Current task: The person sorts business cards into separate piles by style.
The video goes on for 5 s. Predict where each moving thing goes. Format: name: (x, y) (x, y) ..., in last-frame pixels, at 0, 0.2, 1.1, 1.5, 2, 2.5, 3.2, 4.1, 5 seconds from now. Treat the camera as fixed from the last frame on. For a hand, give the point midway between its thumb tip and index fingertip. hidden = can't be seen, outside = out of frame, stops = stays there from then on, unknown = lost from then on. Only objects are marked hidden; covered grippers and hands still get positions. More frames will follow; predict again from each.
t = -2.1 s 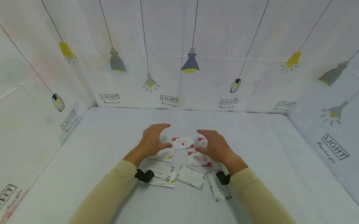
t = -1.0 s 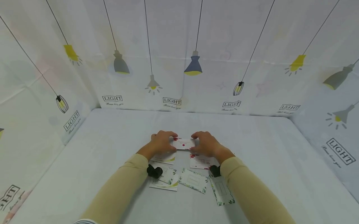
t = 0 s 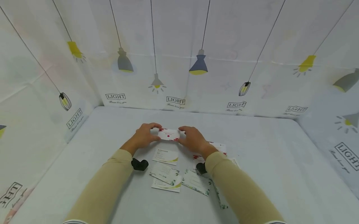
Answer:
red floral business card: (197, 157) (197, 157) (197, 157) (197, 157) (197, 157) (212, 165) (210, 164) (168, 136) (162, 133)
left hand: (166, 133) (164, 132) (161, 132) (161, 130) (189, 143) (203, 160) (202, 158) (166, 134) (162, 132)
right hand: (182, 134) (180, 133) (177, 134) (177, 133) (203, 148) (216, 164) (216, 160) (180, 135) (176, 133)

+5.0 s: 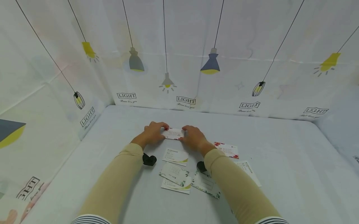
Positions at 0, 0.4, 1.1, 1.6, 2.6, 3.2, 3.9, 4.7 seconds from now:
red floral business card: (227, 150) (227, 150) (227, 150) (227, 150) (231, 150) (230, 151) (220, 143) (191, 134)
left hand: (172, 132) (171, 132) (171, 133) (181, 130) (222, 148) (223, 149) (214, 140) (187, 132)
right hand: (186, 133) (186, 133) (186, 134) (190, 134) (240, 149) (239, 150) (232, 141) (203, 133)

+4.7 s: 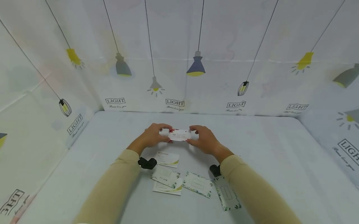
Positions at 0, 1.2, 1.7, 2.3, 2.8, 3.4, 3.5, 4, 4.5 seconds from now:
red floral business card: (179, 135) (164, 136) stops
yellow-striped business card: (167, 159) (167, 159) (167, 159) (167, 159) (167, 159) (167, 159) (167, 159) (167, 159) (172, 153)
left hand: (176, 133) (161, 134) (160, 133) (161, 136) (164, 157) (165, 156) (165, 156) (165, 156) (168, 153)
right hand: (192, 133) (176, 135) (175, 135) (175, 137) (176, 156) (178, 156) (178, 156) (178, 156) (183, 151)

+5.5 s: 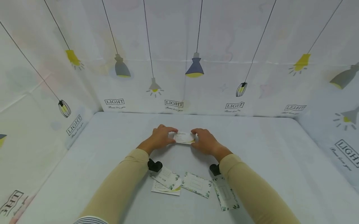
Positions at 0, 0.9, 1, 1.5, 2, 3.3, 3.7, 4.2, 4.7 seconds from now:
left hand: (182, 136) (181, 138) (181, 138) (181, 137) (171, 155) (165, 177) stops
right hand: (196, 137) (197, 138) (197, 138) (195, 139) (189, 149) (176, 176) stops

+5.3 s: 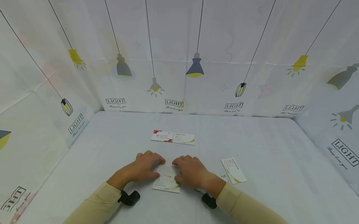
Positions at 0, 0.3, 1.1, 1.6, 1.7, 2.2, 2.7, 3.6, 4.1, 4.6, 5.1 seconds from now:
yellow-striped business card: (167, 184) (167, 184) (166, 183) (168, 176) (168, 173) (173, 159) (182, 139) stops
green leafy business card: (167, 171) (167, 168) (172, 165) stops
left hand: (167, 168) (167, 165) (166, 181) (167, 175) (168, 172) (171, 158) (182, 137) (183, 137) (183, 137) (190, 138) (215, 149)
right hand: (179, 169) (178, 169) (177, 181) (179, 174) (179, 172) (187, 159) (195, 140) (195, 138) (196, 138) (203, 138) (232, 163)

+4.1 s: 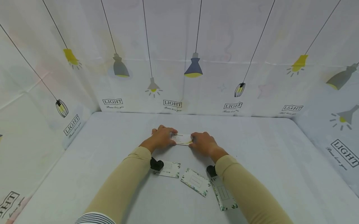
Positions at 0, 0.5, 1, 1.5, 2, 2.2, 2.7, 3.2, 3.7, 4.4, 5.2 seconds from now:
yellow-striped business card: (233, 174) (233, 174) (233, 174) (233, 169) (224, 164) (221, 163) (209, 151) (193, 142) (182, 139) stops
left hand: (182, 138) (189, 139) (214, 150) (225, 160) (224, 160) (221, 158) (206, 147) (189, 139) (180, 137) stops
right hand: (194, 139) (202, 139) (232, 164) (238, 174) (232, 163) (229, 161) (220, 152) (204, 142) (194, 139) stops

